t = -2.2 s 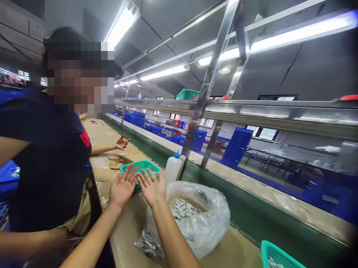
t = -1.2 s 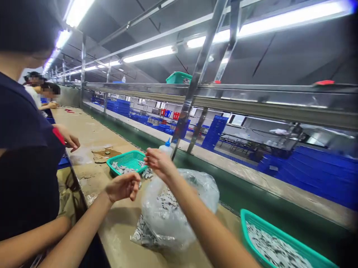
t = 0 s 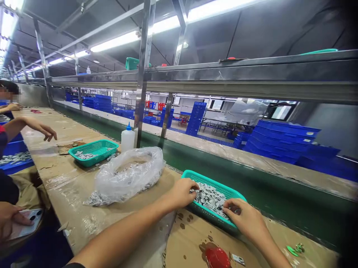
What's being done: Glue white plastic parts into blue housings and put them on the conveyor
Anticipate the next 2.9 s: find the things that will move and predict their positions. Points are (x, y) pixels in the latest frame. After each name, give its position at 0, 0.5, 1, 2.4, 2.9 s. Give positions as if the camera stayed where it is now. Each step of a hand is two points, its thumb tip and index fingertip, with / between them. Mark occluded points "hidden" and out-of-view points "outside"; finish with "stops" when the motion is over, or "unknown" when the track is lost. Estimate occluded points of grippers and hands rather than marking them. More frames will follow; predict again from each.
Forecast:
left hand: (196, 193)/(201, 191) (201, 190)/(200, 187) (90, 160)/(109, 148) unknown
right hand: (228, 208)/(226, 210) (227, 206)/(221, 207) (168, 152)/(161, 152) (223, 204)/(219, 201) (231, 203)/(231, 204)

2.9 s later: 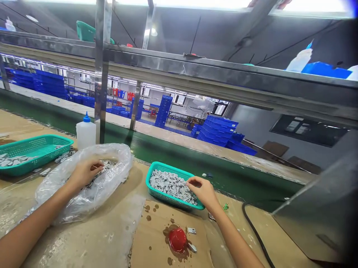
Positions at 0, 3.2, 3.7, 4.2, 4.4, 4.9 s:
blue housing with white tip: hidden hidden hidden hidden (138, 204) (130, 263)
right hand: (188, 184)/(188, 185) outside outside (110, 187)/(99, 187) (162, 213)/(152, 216) outside

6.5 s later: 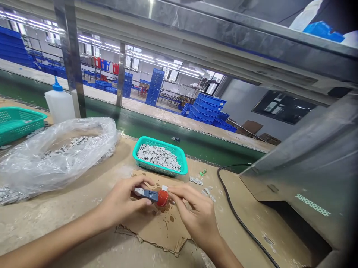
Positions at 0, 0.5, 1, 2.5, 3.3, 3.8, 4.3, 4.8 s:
blue housing with white tip: (147, 194) (137, 186) (125, 168) (118, 135) (126, 147) (132, 130) (125, 125) (117, 119)
blue housing with white tip: (176, 139) (176, 139) (176, 139) (176, 139) (176, 139) (176, 139) (164, 128) (153, 117)
small white plastic part: (164, 188) (152, 187) (139, 165) (117, 133) (124, 147) hidden hidden hidden
left hand: (150, 200)/(157, 188) (154, 193)/(160, 179) (140, 171)/(140, 163) (118, 135)/(120, 127) (131, 149)/(131, 147) (136, 133)/(135, 132) (136, 121)/(134, 120) (149, 118)/(151, 117)
right hand: (174, 192)/(166, 192) (161, 196)/(150, 191) unknown

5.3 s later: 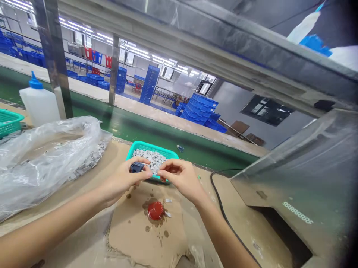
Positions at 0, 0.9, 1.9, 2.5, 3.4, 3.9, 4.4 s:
blue housing with white tip: (137, 167) (121, 212) (127, 206) (125, 206) (129, 214) (129, 226) (128, 195)
small white plastic part: (156, 173) (137, 206) (154, 211) (159, 203) (158, 200) (137, 221) (136, 184)
left hand: (151, 175)/(148, 166) (143, 208)/(141, 208) (138, 199)/(139, 193) (135, 205)/(142, 199) (132, 216)/(148, 213) (133, 226)/(139, 236) (136, 183)/(144, 181)
right hand: (156, 170)/(156, 171) (151, 213)/(139, 212) (162, 216)/(155, 217) (164, 208)/(158, 210) (163, 207)/(158, 209) (149, 221)/(137, 225) (165, 186)/(156, 183)

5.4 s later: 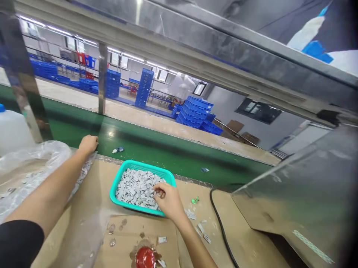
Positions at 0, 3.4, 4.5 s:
blue housing with white tip: (118, 150) hidden outside
small white plastic part: hidden outside (149, 260)
right hand: (158, 194)/(152, 191) outside outside/(148, 266)

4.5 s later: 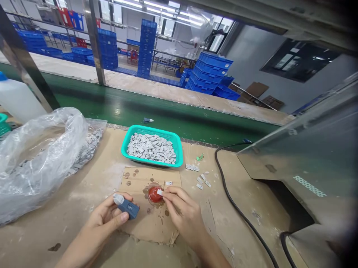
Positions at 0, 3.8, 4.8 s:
blue housing with white tip: (127, 206) (128, 106) (116, 105)
left hand: (130, 208)/(131, 199) (132, 107)/(133, 109) unknown
right hand: (169, 197)/(160, 195) (169, 154)/(160, 147) (171, 151)/(167, 141)

